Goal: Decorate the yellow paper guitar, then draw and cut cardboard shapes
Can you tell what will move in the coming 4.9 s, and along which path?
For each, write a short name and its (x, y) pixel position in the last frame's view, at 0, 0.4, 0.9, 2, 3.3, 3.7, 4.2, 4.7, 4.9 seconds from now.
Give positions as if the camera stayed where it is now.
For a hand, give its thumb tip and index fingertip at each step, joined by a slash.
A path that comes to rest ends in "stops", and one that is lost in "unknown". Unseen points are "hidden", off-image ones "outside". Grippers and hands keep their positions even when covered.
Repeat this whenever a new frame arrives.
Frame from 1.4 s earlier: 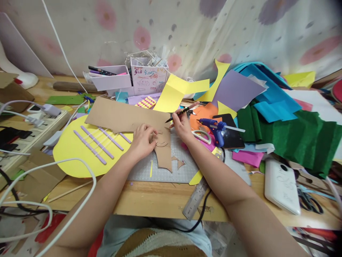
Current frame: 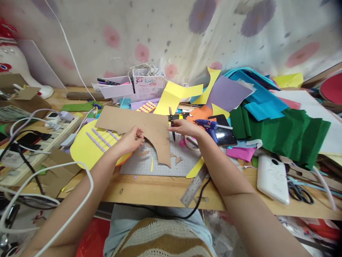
black pen: (172, 124) (173, 136) (177, 140) (179, 138) (174, 122) (176, 120) (187, 117) (175, 120) (174, 119)
large brown cardboard sheet: (136, 125) (132, 128) (134, 128) (139, 123) (101, 137) stops
left hand: (140, 142)/(142, 133) (139, 141)/(144, 135) (136, 135)/(138, 128) (146, 138)/(157, 109) (152, 122)/(155, 113) (146, 126)/(149, 123) (155, 123)/(158, 113) (158, 131)/(157, 121) (159, 131)/(158, 121)
right hand: (168, 129)/(175, 130) (168, 139)/(179, 140) (172, 139)/(182, 144) (174, 137)/(183, 142) (167, 119)/(166, 122) (174, 117)/(172, 118) (185, 113)/(180, 113) (174, 117)/(174, 120) (169, 119)/(169, 121)

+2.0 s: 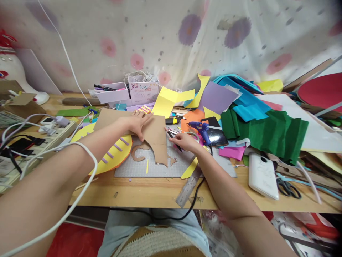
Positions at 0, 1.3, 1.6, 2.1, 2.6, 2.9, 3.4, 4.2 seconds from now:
black pen: (174, 140) (168, 124) (171, 123) (180, 119) (168, 122) (168, 122) (167, 123) (156, 130)
large brown cardboard sheet: (134, 126) (96, 137) (96, 137) (96, 137) (96, 137) (96, 137) (96, 137) (105, 143)
white-handled scissors: (188, 136) (188, 136) (188, 136) (188, 136) (188, 136) (188, 136) (188, 136) (180, 137)
left hand: (142, 141)/(152, 112) (147, 125)/(150, 116) (142, 130)/(144, 127) (150, 126)/(153, 117) (153, 133)/(152, 124) (154, 133)/(153, 123) (153, 132)/(153, 120) (123, 149)/(124, 119)
right hand: (169, 139)/(178, 144) (161, 122)/(161, 125) (168, 120)/(167, 121) (178, 115)/(174, 116) (167, 119)/(168, 122) (163, 121)/(164, 124) (157, 121)/(160, 125) (183, 142)/(185, 139)

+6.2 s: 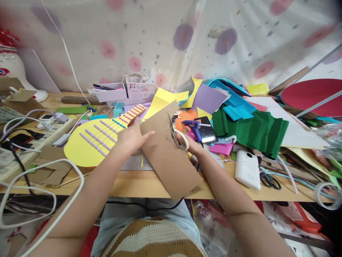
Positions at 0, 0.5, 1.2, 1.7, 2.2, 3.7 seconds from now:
large brown cardboard sheet: (168, 153) (169, 160) (164, 165) (164, 165) (164, 164) (171, 169)
left hand: (154, 132)/(138, 121) (151, 122)/(150, 124) (149, 126)/(147, 128) (148, 126)/(147, 128) (148, 125)/(147, 127) (154, 130)/(153, 132)

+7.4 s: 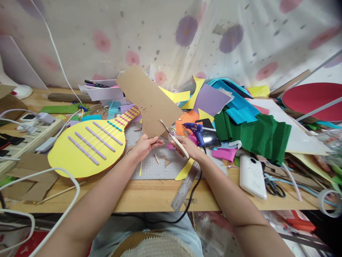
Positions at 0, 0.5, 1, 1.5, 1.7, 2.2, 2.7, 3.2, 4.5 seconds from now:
large brown cardboard sheet: (149, 100) (150, 99) (154, 97) (156, 94) (158, 100) (162, 95) (170, 100) (177, 99) (190, 102)
left hand: (161, 138)/(160, 135) (163, 140)/(162, 137) (160, 140)/(159, 137) (161, 142)/(158, 141) (161, 143)/(159, 142) (160, 145)/(158, 143) (158, 135)/(154, 132) (155, 131)/(154, 131) (161, 136)/(155, 139)
right hand: (169, 142)/(176, 147) (168, 141)/(176, 146) (175, 134)/(175, 146) (175, 138)/(177, 147) (175, 138)/(178, 147) (173, 133)/(174, 145) (174, 128)/(171, 142) (176, 131)/(170, 147) (170, 134)/(172, 145)

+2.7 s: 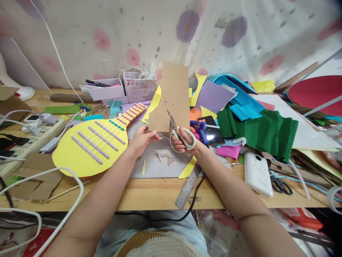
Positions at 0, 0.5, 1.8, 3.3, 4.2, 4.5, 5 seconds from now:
large brown cardboard sheet: (172, 98) (179, 97) (192, 99) (174, 118) (213, 102) (223, 97) (223, 97)
white-handled scissors: (177, 133) (177, 136) (176, 134) (179, 130) (237, 86) (178, 129) (169, 137)
small cardboard cutout with drawn circle: hidden hidden hidden (148, 121) (159, 130) (152, 124) (151, 123)
left hand: (160, 133)/(157, 131) (158, 129)/(156, 129) (163, 134)/(157, 138) (150, 128)/(148, 130) (162, 136)/(158, 136) (154, 128)/(152, 131) (156, 128)/(155, 131)
right hand: (176, 126)/(174, 140) (179, 128)/(173, 146) (172, 132)/(175, 143) (175, 135)/(180, 135) (219, 92)/(224, 96) (169, 137)/(175, 135) (162, 142)/(167, 143)

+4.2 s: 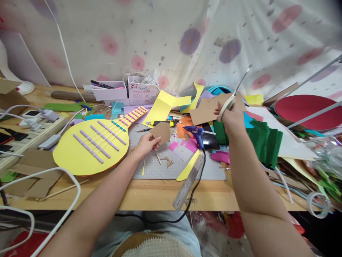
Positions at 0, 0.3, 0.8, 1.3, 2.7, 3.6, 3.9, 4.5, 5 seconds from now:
large brown cardboard sheet: (211, 110) (221, 106) stops
white-handled scissors: (233, 97) (179, 132) (170, 139) (170, 139) (169, 137) (171, 136) (173, 135) (173, 136) (175, 138)
small cardboard cutout with drawn circle: (161, 132) (154, 126) (154, 125) (155, 125) (154, 127) (155, 126) (158, 127) stops
left hand: (163, 138)/(159, 138) (156, 131)/(154, 133) (157, 131)/(157, 133) (162, 132)/(160, 134) (160, 132)/(161, 134) (161, 132)/(160, 134) (165, 135)/(163, 137) (162, 136)/(161, 137) (161, 137)/(160, 138)
right hand: (217, 101)/(221, 105) (170, 139)/(176, 138) (164, 144)/(167, 145) (165, 142)/(163, 146) (164, 141)/(168, 144) (168, 143)/(173, 145) (169, 140)/(172, 142) (171, 140)/(174, 145) (171, 142)/(176, 146)

